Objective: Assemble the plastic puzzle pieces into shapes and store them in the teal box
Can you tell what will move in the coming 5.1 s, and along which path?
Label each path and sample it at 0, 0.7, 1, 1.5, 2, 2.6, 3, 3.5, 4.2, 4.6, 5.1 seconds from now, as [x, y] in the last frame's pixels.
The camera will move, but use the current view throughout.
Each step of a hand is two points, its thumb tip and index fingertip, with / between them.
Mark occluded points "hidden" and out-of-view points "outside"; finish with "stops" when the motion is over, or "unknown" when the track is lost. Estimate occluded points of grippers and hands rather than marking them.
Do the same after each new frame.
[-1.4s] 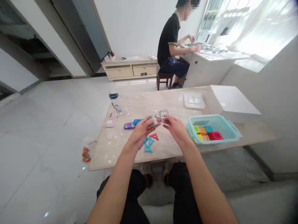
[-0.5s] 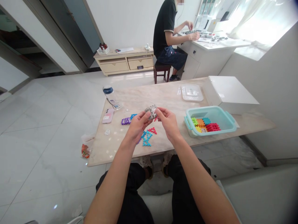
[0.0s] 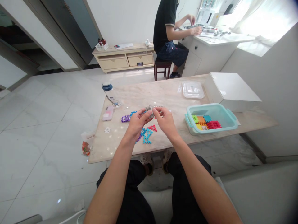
stack of gray square puzzle pieces: [149, 112] [153, 115] [154, 116] [155, 115] [154, 118] [169, 113] [171, 113] [156, 118] [151, 116] stops
solid gray square puzzle piece: hidden hidden hidden hidden hidden [156, 124] [162, 130] [160, 131] stops
left hand: [153, 111]/[150, 110] [152, 115]/[154, 115] [152, 116]/[155, 116] [150, 114]/[155, 116] [154, 116]/[157, 117] [158, 120]/[158, 124] [164, 128]/[162, 125] [162, 117]/[160, 120] [157, 114]/[156, 119] [153, 115]/[159, 117] [154, 116]/[158, 120]
right hand: [153, 109]/[152, 110] [154, 122]/[154, 109] [154, 124]/[154, 110] [155, 123]/[155, 109] [152, 126]/[149, 112] [165, 117]/[166, 108] [167, 116]/[170, 109] [158, 123]/[154, 113] [153, 121]/[149, 111] [152, 124]/[150, 110] [150, 125]/[148, 111]

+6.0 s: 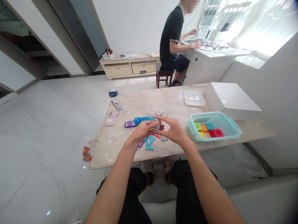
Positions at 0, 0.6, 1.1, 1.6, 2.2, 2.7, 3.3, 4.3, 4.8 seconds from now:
stack of gray square puzzle pieces: [157, 124] [158, 125] [158, 125] [158, 125] [156, 123] [157, 124] [156, 124] [137, 115] [140, 121]
gray square puzzle piece: [165, 116] [165, 116] [165, 116] hidden hidden hidden hidden [164, 117] [166, 123]
left hand: [160, 124]/[163, 126] [160, 124]/[163, 126] [161, 125]/[164, 128] [160, 122]/[163, 124] [159, 122]/[161, 123] [159, 122]/[162, 124] [160, 122]/[162, 124] [133, 110]/[139, 111] [139, 113]/[142, 116]
right hand: [156, 131]/[154, 118] [157, 131]/[155, 118] [156, 132]/[154, 118] [157, 130]/[154, 119] [156, 130]/[156, 116] [159, 129]/[156, 118] [159, 128]/[156, 118] [166, 121]/[165, 113] [168, 126]/[168, 119]

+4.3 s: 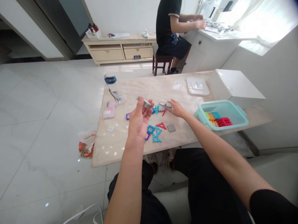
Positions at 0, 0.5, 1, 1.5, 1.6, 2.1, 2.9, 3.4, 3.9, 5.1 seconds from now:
stack of gray square puzzle pieces: [146, 103] [152, 110] [159, 112] [178, 107] [184, 109] [194, 115] [171, 113] [174, 114] [169, 116] [180, 126]
gray square puzzle piece: [168, 106] [170, 111] [173, 102] [189, 104] [188, 104] [186, 101] [191, 106] hidden hidden hidden
left hand: [143, 96]/[147, 99] [152, 99]/[154, 104] [172, 115]/[159, 110] [193, 106]/[179, 107] [199, 107]/[185, 109] [204, 110]/[195, 111] [178, 107]/[171, 110] [180, 110]/[173, 112] [177, 112]/[171, 116] [186, 124]/[179, 125]
right hand: [170, 110]/[168, 101] [172, 115]/[172, 108] [169, 109]/[169, 100] [187, 99]/[187, 104] [186, 100]/[188, 104] [182, 100]/[182, 106] [191, 106]/[186, 115] [182, 116]/[170, 112] [171, 124]/[164, 111] [176, 137]/[172, 115]

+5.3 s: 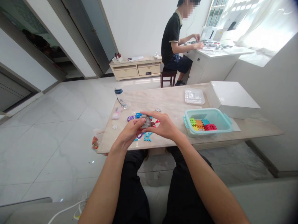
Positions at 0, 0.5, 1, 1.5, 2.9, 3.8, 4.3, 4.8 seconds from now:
left hand: [146, 119]/[149, 123] [148, 119]/[151, 123] [148, 118]/[151, 122] [150, 118]/[149, 121] [143, 113]/[149, 116] [149, 120]/[153, 123] stops
right hand: [144, 130]/[140, 113] [145, 128]/[140, 114] [143, 129]/[142, 116] [147, 122]/[141, 113] [145, 125]/[141, 114] [144, 133]/[141, 117] [148, 130]/[141, 117] [146, 130]/[141, 117]

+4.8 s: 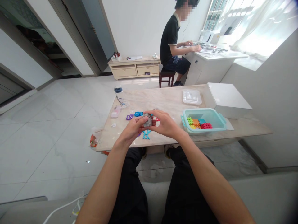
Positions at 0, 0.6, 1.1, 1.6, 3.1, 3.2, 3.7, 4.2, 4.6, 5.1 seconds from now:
stack of gray square puzzle pieces: [148, 120] [150, 121] [152, 123] [149, 122] [150, 122] [149, 121] [139, 115] [138, 113] [133, 114] [122, 114]
left hand: [149, 117]/[153, 120] [151, 119]/[153, 121] [154, 122]/[157, 123] [151, 121]/[155, 121] [153, 119]/[153, 122] [152, 119]/[153, 120] [141, 110]/[142, 113] [139, 109]/[141, 111] [133, 110]/[137, 112] [118, 109]/[125, 111]
right hand: [146, 127]/[142, 114] [148, 128]/[146, 115] [151, 129]/[148, 116] [148, 129]/[144, 115] [148, 129]/[144, 115] [148, 130]/[145, 114] [156, 120]/[156, 121] [160, 118]/[160, 120] [167, 117]/[167, 115] [160, 113]/[156, 109]

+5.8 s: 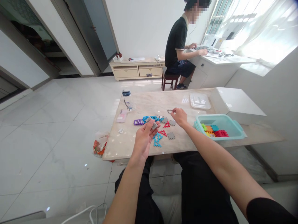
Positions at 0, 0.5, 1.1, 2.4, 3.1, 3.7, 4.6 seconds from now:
stack of gray square puzzle pieces: [153, 125] [166, 124] [164, 124] [169, 134] [171, 137] stops
gray square frame puzzle piece: [170, 111] [183, 120] hidden hidden hidden hidden hidden
left hand: [154, 119]/[155, 122] [168, 119]/[167, 122] [164, 119]/[164, 122] [174, 132]/[173, 134] [176, 136]/[176, 136] stops
right hand: [173, 112]/[173, 112] [182, 122]/[182, 121] [171, 130]/[169, 128] [168, 143]/[165, 127] [167, 146]/[163, 131] stops

